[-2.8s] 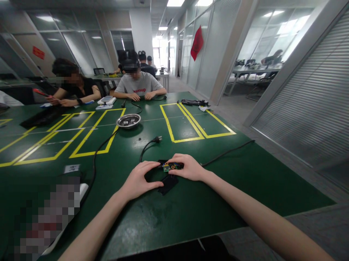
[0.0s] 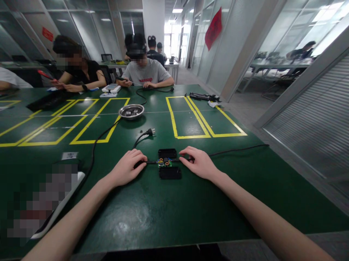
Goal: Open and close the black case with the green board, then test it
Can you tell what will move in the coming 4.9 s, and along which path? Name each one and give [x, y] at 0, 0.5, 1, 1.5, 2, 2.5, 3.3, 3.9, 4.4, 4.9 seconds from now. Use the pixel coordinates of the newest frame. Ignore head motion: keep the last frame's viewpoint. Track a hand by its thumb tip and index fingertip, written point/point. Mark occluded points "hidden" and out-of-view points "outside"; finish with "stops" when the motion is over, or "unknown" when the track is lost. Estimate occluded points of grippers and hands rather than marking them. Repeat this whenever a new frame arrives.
green circuit board with black power cord: [165, 162] [165, 162] [166, 162] [170, 169] [169, 172] [169, 170] stops
left hand: [146, 163]/[146, 165] [151, 164]/[151, 165] [151, 162]/[153, 164] [152, 166]/[154, 169] [153, 168]/[153, 172] [154, 170]/[156, 170] [156, 170]/[156, 173] [158, 174]/[162, 157] [158, 174]/[161, 154] [157, 173]/[160, 152]
right hand: [179, 158]/[178, 158] [176, 171]/[176, 162] [179, 161]/[178, 161] [184, 166]/[182, 168] [183, 169]/[181, 171] [181, 168]/[177, 169] [179, 169]/[182, 173] [178, 160]/[171, 154] [179, 158]/[172, 159] [180, 159]/[172, 157]

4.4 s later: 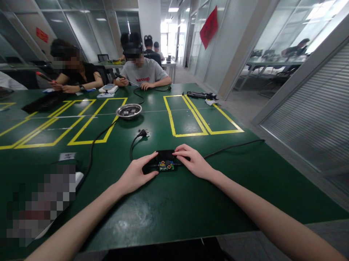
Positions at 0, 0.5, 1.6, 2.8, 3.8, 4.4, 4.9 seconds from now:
black case lid: [166, 154] [166, 155] [166, 155] [166, 155] [167, 158] [166, 164] [167, 166]
left hand: [156, 172]/[159, 153] [156, 172]/[158, 151] [156, 171]/[159, 150] [156, 171]/[159, 151] [157, 172]/[160, 155] [157, 174]/[163, 158] [158, 173]/[164, 163]
right hand: [177, 156]/[170, 157] [178, 157]/[171, 155] [178, 159]/[170, 156] [177, 160]/[169, 155] [178, 158]/[178, 159] [176, 170]/[172, 163] [174, 175]/[169, 166]

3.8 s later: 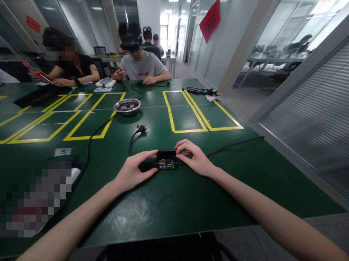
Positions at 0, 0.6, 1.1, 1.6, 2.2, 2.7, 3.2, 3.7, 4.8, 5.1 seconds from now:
black case lid: [166, 154] [165, 160] [166, 162] [163, 161] [165, 166] [168, 165] [165, 161] [166, 157] [172, 160] [170, 161]
left hand: [155, 168]/[159, 151] [155, 170]/[162, 154] [157, 168]/[163, 159] [159, 169]/[162, 159] [166, 173]/[161, 168] [167, 173]/[166, 164] [162, 158]/[167, 159] [164, 164]/[165, 154] [162, 164]/[174, 156] [164, 168]/[170, 157]
right hand: [177, 154]/[177, 155] [175, 166]/[171, 159] [173, 171]/[168, 162] [168, 168]/[164, 160] [163, 176]/[167, 166] [169, 176]/[167, 162] [170, 167]/[163, 156] [168, 164]/[168, 157] [172, 154]/[168, 153] [168, 169]/[165, 157]

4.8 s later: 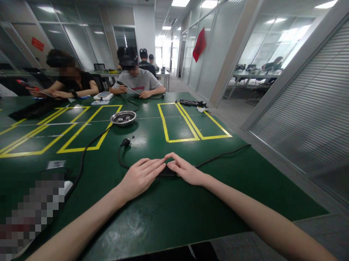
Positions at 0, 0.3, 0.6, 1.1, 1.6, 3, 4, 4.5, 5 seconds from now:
green circuit board with black power cord: [167, 172] [165, 172] [161, 174] [164, 177] [202, 128] [211, 132] [213, 131] stops
black case bottom half: [167, 175] [164, 175] [161, 176] [163, 179] [201, 129] [210, 133] [213, 133] stops
black case lid: [167, 170] [164, 170] [161, 171] [163, 174] [201, 126] [210, 130] [212, 129] stops
left hand: [156, 174]/[168, 165] [159, 178]/[164, 167] [160, 178]/[160, 169] [162, 181]/[161, 170] [154, 171]/[161, 163] [150, 168]/[156, 161] [151, 170]/[154, 167] stops
right hand: [166, 164]/[163, 163] [163, 179]/[160, 167] [164, 180]/[161, 171] [164, 184]/[165, 176] [203, 127]/[207, 132] [211, 133]/[212, 129] stops

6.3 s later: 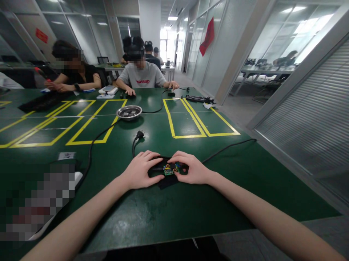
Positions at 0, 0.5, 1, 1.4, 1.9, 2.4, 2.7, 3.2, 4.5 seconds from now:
green circuit board with black power cord: [171, 170] [167, 167] [167, 165] [166, 163] [167, 164] [167, 161] [166, 159] [167, 170] [166, 167]
black case bottom half: [168, 181] [169, 180] [167, 177] [169, 176] [166, 166] stops
black case lid: [164, 161] [165, 158] [163, 156] [165, 153] stops
left hand: [162, 176]/[165, 161] [164, 178]/[164, 158] [163, 172]/[161, 156] [166, 177]/[163, 157] [165, 171]/[162, 156] [157, 162]/[158, 163] [155, 159]/[157, 159] [155, 168]/[154, 171] [154, 167]/[155, 170]
right hand: [174, 174]/[167, 165] [172, 168]/[169, 161] [171, 165]/[169, 162] [170, 164]/[168, 163] [169, 169]/[166, 164] [170, 166]/[164, 158] [173, 157]/[172, 155] [176, 166]/[175, 169] [177, 165]/[176, 166]

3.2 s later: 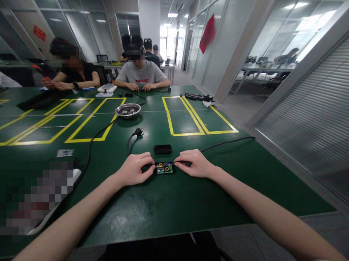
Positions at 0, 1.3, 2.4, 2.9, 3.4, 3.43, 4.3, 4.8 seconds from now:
green circuit board with black power cord: [165, 167] [164, 164] [164, 161] stops
left hand: [153, 166]/[152, 169] [152, 164]/[153, 167] [156, 163]/[155, 149] [157, 166]/[158, 147] [157, 167]/[157, 150] [157, 167]/[158, 150] [157, 166]/[158, 156] [156, 166]/[158, 156]
right hand: [174, 164]/[173, 166] [175, 162]/[174, 164] [175, 153]/[169, 149] [173, 154]/[170, 156] [172, 155]/[168, 155] [172, 155]/[168, 155] [172, 156]/[168, 154] [173, 159]/[170, 155]

